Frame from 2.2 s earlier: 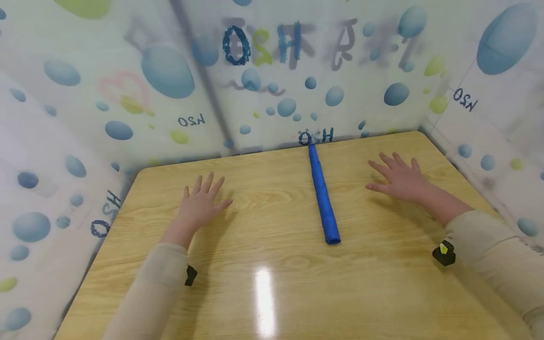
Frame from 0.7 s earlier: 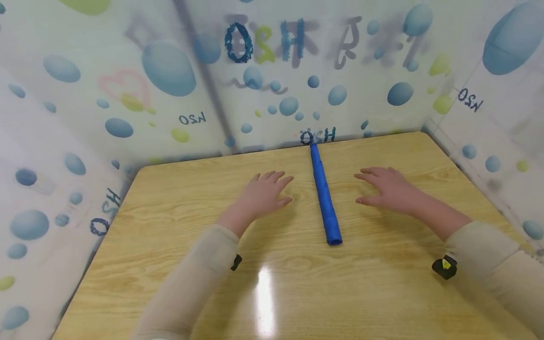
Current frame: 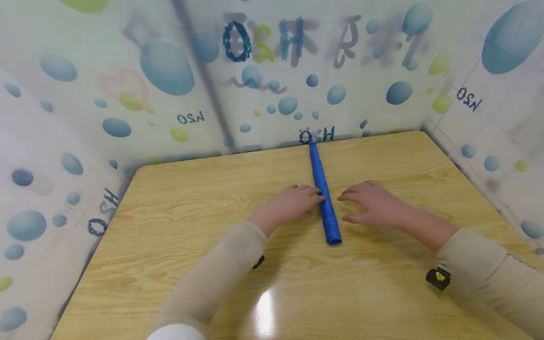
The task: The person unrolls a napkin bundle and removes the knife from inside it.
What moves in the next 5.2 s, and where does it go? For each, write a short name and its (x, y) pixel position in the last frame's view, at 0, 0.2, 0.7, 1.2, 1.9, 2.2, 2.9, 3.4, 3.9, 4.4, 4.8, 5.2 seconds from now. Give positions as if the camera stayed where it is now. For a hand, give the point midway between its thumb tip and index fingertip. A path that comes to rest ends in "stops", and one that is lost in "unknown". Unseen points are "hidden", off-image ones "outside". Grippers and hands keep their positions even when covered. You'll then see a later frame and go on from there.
blue cloth napkin: (325, 195) (326, 195) (328, 202) (328, 203) (329, 204) (330, 207) (330, 207) (327, 194) (324, 194) (322, 195) (317, 197) (315, 203)
left hand: (314, 205) (317, 205) (320, 202) (323, 198) (322, 199) (323, 200) (323, 202) (337, 226) (334, 229) (334, 233) (327, 237) (321, 242)
right hand: (337, 210) (334, 214) (329, 226) (326, 232) (342, 231) (346, 228) (338, 225) stops

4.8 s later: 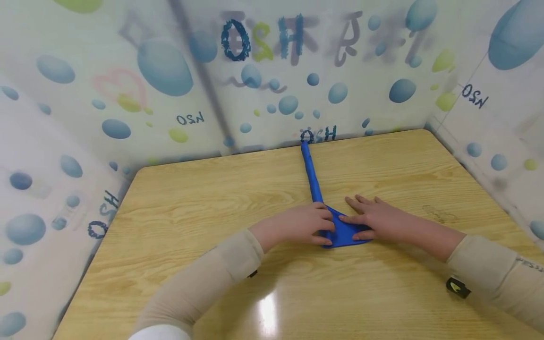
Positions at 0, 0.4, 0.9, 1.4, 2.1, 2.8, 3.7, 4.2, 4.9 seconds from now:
blue cloth napkin: (318, 198) (317, 204) (318, 206) (319, 211) (314, 216) (308, 216) (300, 215) (295, 215) (292, 215)
left hand: (329, 239) (323, 244) (319, 245) (310, 245) (304, 237) (292, 237) (279, 240) (268, 238) (264, 241)

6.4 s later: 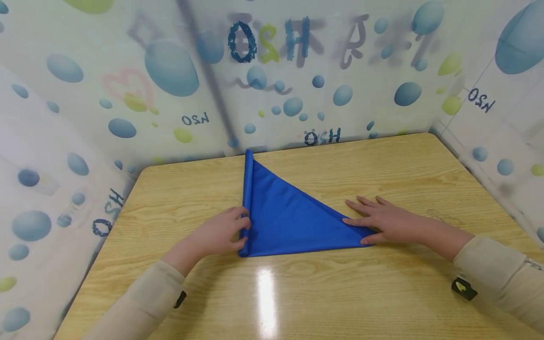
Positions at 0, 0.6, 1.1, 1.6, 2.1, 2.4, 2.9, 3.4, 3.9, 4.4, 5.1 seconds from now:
blue cloth napkin: (286, 215) (283, 215) (281, 215) (278, 215) (276, 216) (275, 217) (273, 217) (271, 217) (269, 217) stops
left hand: (243, 235) (241, 235) (238, 236) (230, 238) (227, 239) (222, 237) (216, 237) (217, 236) (210, 237) (205, 233) (197, 235)

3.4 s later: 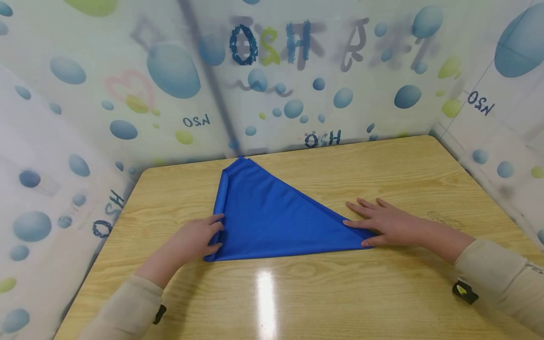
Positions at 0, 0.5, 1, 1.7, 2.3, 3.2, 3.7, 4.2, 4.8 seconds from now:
blue cloth napkin: (271, 218) (269, 219) (267, 219) (265, 219) (263, 219) (261, 219) stops
iridescent table knife: hidden hidden hidden hidden (206, 191) (198, 190) (194, 196) (194, 194) (189, 197)
left hand: (217, 238) (211, 239) (205, 234) (197, 237) (190, 238) (185, 239) (182, 238) (176, 238) (172, 239)

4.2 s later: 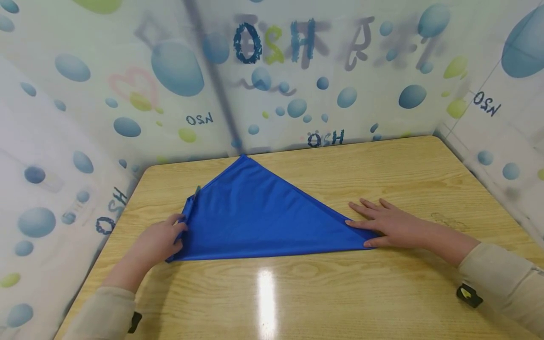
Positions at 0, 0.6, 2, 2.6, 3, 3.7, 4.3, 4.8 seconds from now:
iridescent table knife: (196, 193) (191, 195) (178, 201) (177, 204) (175, 207) (165, 215) stops
left hand: (179, 236) (175, 237) (163, 238) (162, 238) (159, 240) (155, 240) (153, 238) (151, 238)

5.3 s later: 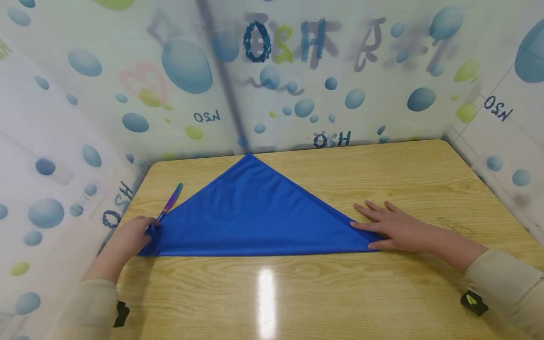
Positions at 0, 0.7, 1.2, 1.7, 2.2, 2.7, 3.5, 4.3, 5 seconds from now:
left hand: (148, 232) (146, 235) (134, 236) (125, 238) (134, 227) (154, 213) (155, 219) stops

